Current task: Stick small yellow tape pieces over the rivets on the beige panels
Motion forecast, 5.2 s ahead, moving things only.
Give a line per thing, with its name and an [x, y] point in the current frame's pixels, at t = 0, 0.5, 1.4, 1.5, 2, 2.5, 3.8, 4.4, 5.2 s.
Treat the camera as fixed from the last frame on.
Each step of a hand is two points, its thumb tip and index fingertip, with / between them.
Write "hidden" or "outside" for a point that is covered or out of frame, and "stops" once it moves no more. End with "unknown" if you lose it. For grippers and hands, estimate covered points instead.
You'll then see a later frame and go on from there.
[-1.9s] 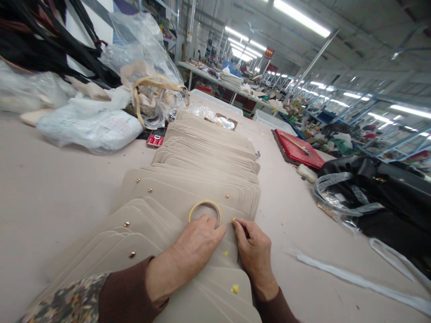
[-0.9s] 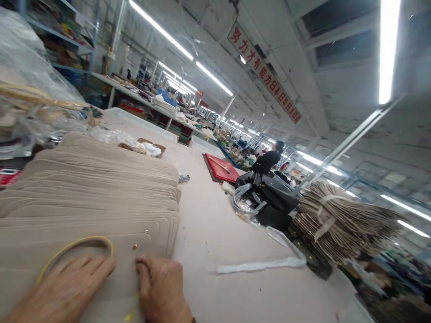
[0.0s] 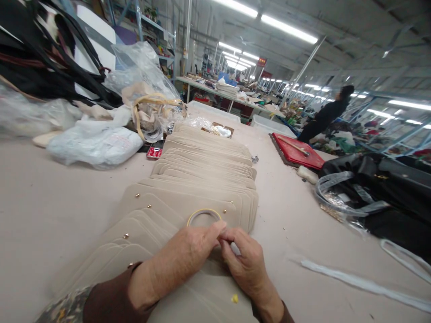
yellow tape roll: [205, 223] [200, 226] [197, 220] [197, 221] [196, 221] [199, 220] [201, 221] [196, 219] [195, 219]
left hand: [214, 243]/[225, 229] [214, 241]/[214, 252] [208, 243]/[209, 246] [208, 242]/[209, 245] [209, 241]/[209, 244] [211, 232]/[219, 233] [212, 235]/[213, 245] [204, 240]/[209, 239] [203, 235]/[210, 241]

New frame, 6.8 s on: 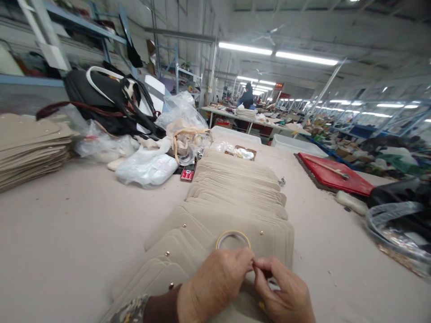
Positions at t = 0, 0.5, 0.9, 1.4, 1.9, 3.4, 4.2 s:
right hand: [258, 270]/[252, 273] [258, 265]/[257, 270] [270, 265]/[269, 269] [262, 266]/[258, 269] [264, 264]/[261, 269] [268, 270]/[269, 293] [265, 273]/[259, 277]

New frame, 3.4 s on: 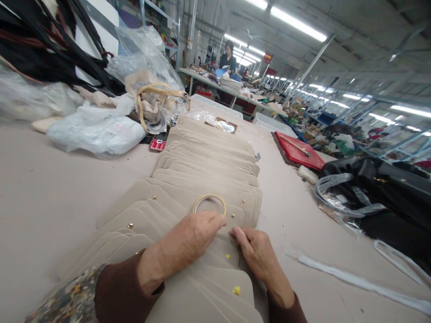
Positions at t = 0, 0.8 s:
right hand: [236, 230]/[235, 247] [233, 233]/[227, 236]

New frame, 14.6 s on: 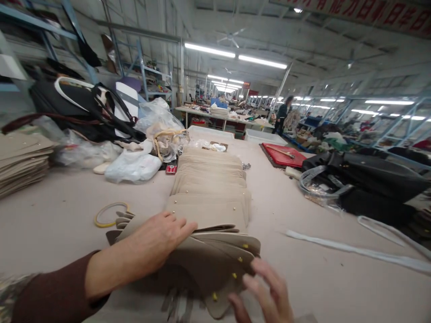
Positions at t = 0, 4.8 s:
batch of beige riveted panels: [185, 258] [31, 214]
left hand: [165, 248]/[191, 235] [39, 180]/[40, 173]

